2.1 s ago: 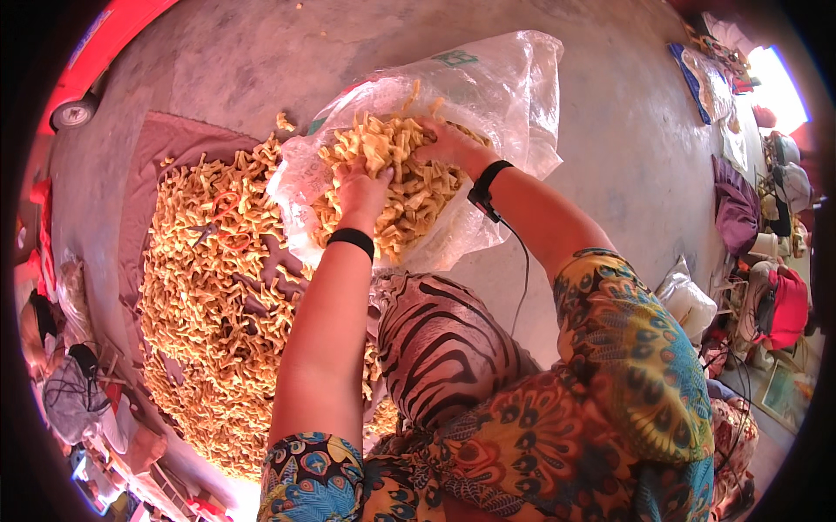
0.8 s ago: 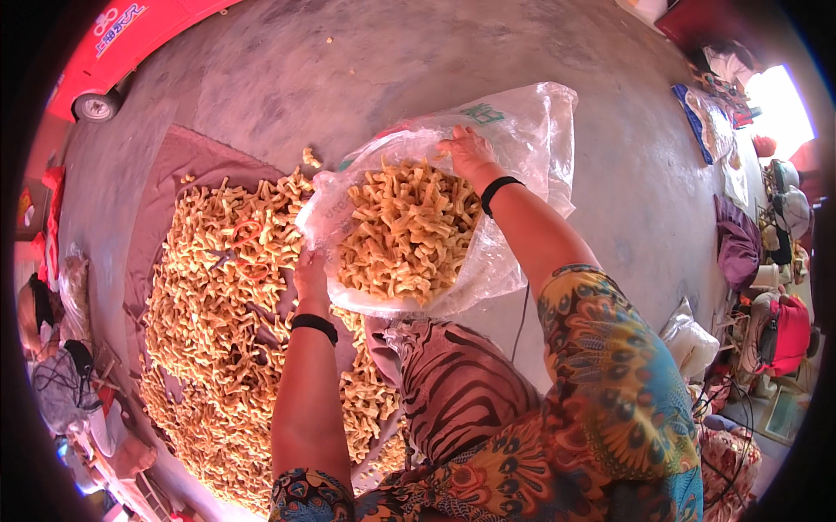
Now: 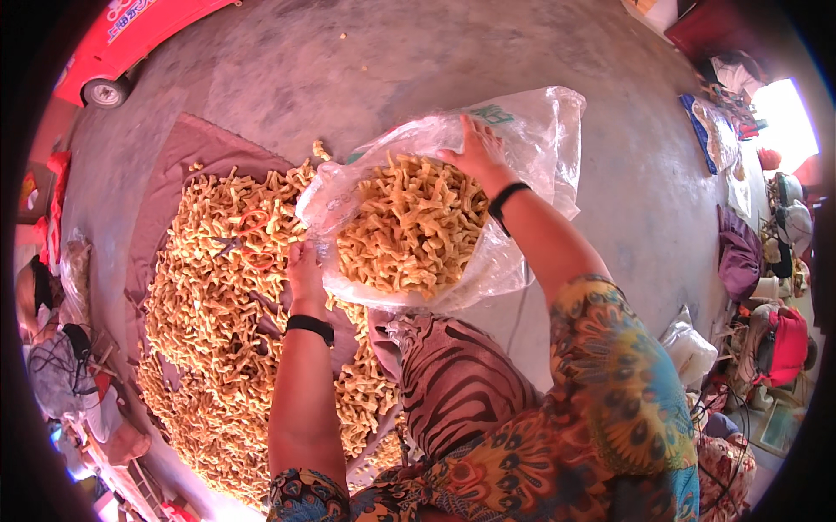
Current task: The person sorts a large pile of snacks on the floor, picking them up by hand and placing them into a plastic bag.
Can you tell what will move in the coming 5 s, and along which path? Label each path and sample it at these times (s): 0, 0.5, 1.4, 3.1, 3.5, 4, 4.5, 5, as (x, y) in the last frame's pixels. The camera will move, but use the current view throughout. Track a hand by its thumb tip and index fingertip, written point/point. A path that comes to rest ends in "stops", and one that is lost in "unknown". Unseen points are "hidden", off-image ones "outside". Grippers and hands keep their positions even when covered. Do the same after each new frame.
clear plastic bag: (440, 202) (449, 182) (431, 208) (444, 158) stops
bunch of yellow snacks: hidden hidden hidden hidden (290, 374) (298, 366) (271, 381) (226, 385)
left hand: (308, 240)/(312, 246) (306, 162)/(309, 163) (238, 305)/(248, 309) (218, 366)/(209, 373) (248, 378)/(246, 377) (287, 379)/(293, 375) (261, 397)/(269, 388) (207, 381)/(218, 363)
right hand: (449, 149)/(462, 132) (514, 61)/(523, 60) (448, 94)/(453, 70) (353, 310)/(354, 300) (306, 358)/(337, 334) (287, 376)/(305, 356) (265, 390)/(268, 381) (221, 371)/(225, 374)

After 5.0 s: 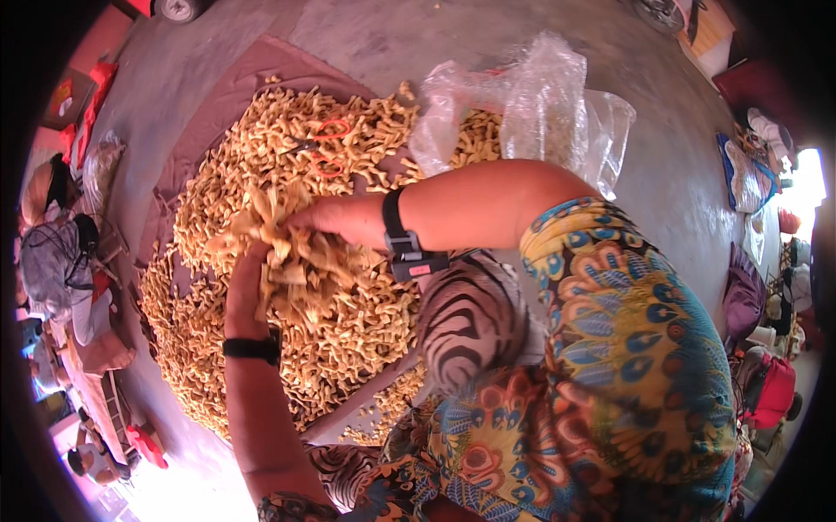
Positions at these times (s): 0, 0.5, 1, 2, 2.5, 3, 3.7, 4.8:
clear plastic bag: (520, 120) (520, 120) (520, 120) (520, 120) (519, 156) stops
bunch of yellow snacks: (285, 248) (475, 101) (469, 160) (481, 156) (487, 162) stops
left hand: (270, 234)/(284, 225) (477, 72)/(475, 74) (469, 143)/(468, 142) (442, 146)/(458, 151) (466, 163)/(448, 148) (450, 189)/(442, 162) (467, 219)/(458, 215) (463, 207)/(467, 192)
right hand: (292, 225)/(289, 235) (499, 70)/(489, 82) (499, 137)/(486, 141) (529, 125)/(511, 130) (531, 205)/(530, 197) (534, 196)/(537, 193) (513, 213)/(514, 213) (528, 210)/(527, 211)

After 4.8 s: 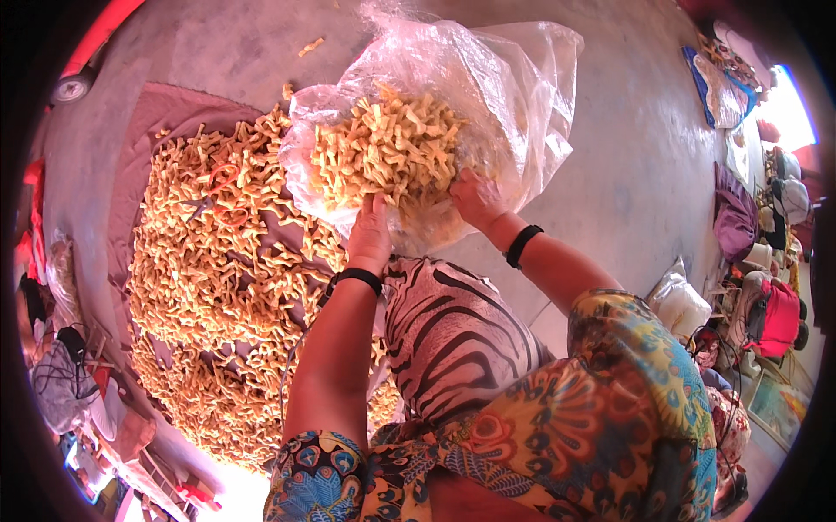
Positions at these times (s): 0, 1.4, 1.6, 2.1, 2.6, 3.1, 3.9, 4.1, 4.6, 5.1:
clear plastic bag: (431, 133) (429, 142) (426, 147) (444, 142) (433, 138) (452, 129) (510, 85) (455, 101) (450, 108) (491, 109)
left hand: (380, 215)/(381, 195) (354, 257)/(365, 247) (352, 247)/(356, 238) (411, 251)/(414, 249) (423, 262)/(434, 259) (452, 245)/(471, 231) (608, 250)/(642, 256) (455, 223)/(469, 206) (430, 224)/(437, 211) (381, 172)/(362, 133)
right hand: (459, 195)/(459, 195) (496, 196)/(475, 180) (497, 189)/(493, 182) (573, 204)/(568, 195) (440, 130)/(420, 90) (509, 86)/(496, 43) outside outside (514, 154)/(510, 139) (514, 126)/(540, 91)

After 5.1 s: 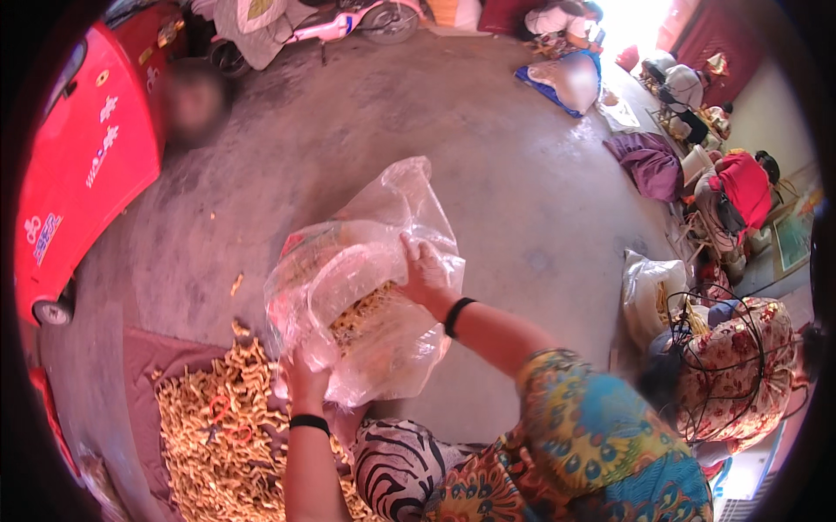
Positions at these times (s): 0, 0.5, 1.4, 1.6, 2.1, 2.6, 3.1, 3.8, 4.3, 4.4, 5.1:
clear plastic bag: (368, 290) (370, 296) (371, 312) (353, 319) (361, 310) (357, 316) (362, 323) (340, 296) stops
left hand: (327, 368)/(300, 345) (346, 338)/(308, 311) (292, 318)/(304, 316) (258, 342)/(254, 334) (318, 363)/(282, 330) (306, 370)/(303, 353) (313, 371)/(309, 360) (301, 511)/(295, 510) (314, 485)/(306, 482) (328, 495)/(318, 491) outside/(390, 517)
right hand: (402, 282)/(404, 242) (376, 323)/(365, 309) (371, 287)/(359, 275) (364, 264)/(359, 261) (365, 228)/(359, 238) (376, 209)/(377, 182) (408, 389)/(394, 367) (282, 424)/(271, 418) (320, 444)/(300, 437) (322, 450)/(301, 444) (363, 492)/(382, 467)

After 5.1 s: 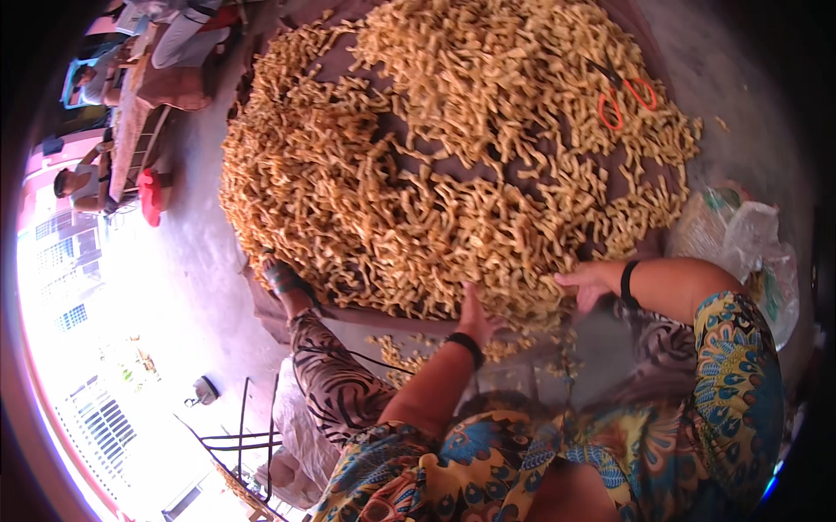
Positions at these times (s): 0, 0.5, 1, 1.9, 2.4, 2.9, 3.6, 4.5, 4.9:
bunch of yellow snacks: (516, 281) (500, 222) (472, 211) (499, 210) (648, 190) (741, 281) (714, 270) hidden hidden
left hand: (465, 282)/(478, 289) (465, 222)/(475, 229) (389, 208)/(377, 226) (485, 196)/(489, 195) (685, 153)/(683, 159) (775, 294)/(758, 266) (545, 240)/(539, 234) (354, 127)/(333, 113) (424, 180)/(399, 173)
right hand: (553, 276)/(567, 286) (531, 214)/(535, 223) (529, 169)/(557, 163) (500, 202)/(506, 183) (704, 205)/(692, 158) (759, 296)/(762, 284) (715, 307)/(726, 283) (680, 213)/(684, 199) (640, 190)/(641, 179)

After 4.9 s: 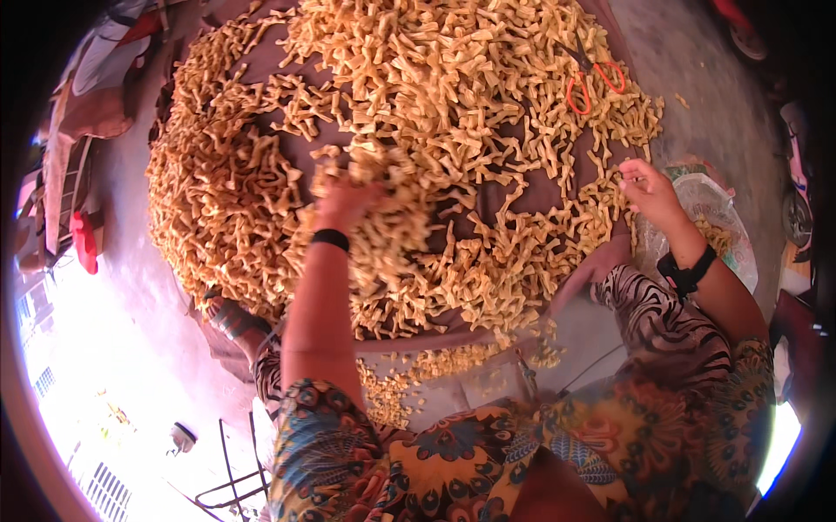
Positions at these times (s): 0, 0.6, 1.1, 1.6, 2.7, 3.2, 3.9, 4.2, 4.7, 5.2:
bunch of yellow snacks: hidden (421, 224) (418, 221) (429, 213) (574, 218) (741, 276) (696, 246) stops
mauve cloth sheet: (392, 157) (392, 157) (392, 157) (392, 157) (392, 157) (392, 157) (392, 157) (392, 157) (405, 199) (407, 208)
left hand: (381, 185)/(349, 178) (279, 247)/(248, 259) (363, 227)/(338, 228) (386, 213)/(360, 219) (549, 216)/(545, 197) (751, 256)/(741, 249) (632, 214)/(620, 204) (442, 292)/(438, 302) (492, 314)/(487, 321) (502, 323)/(500, 331)
right hand: (621, 182)/(620, 170) (504, 181)/(492, 141) (471, 222)/(474, 183) (459, 253)/(485, 190) (565, 271)/(576, 188) (740, 289)/(748, 252) (701, 261)/(712, 257) (722, 283)/(733, 272) (595, 273)/(592, 271) (566, 294)/(562, 297)

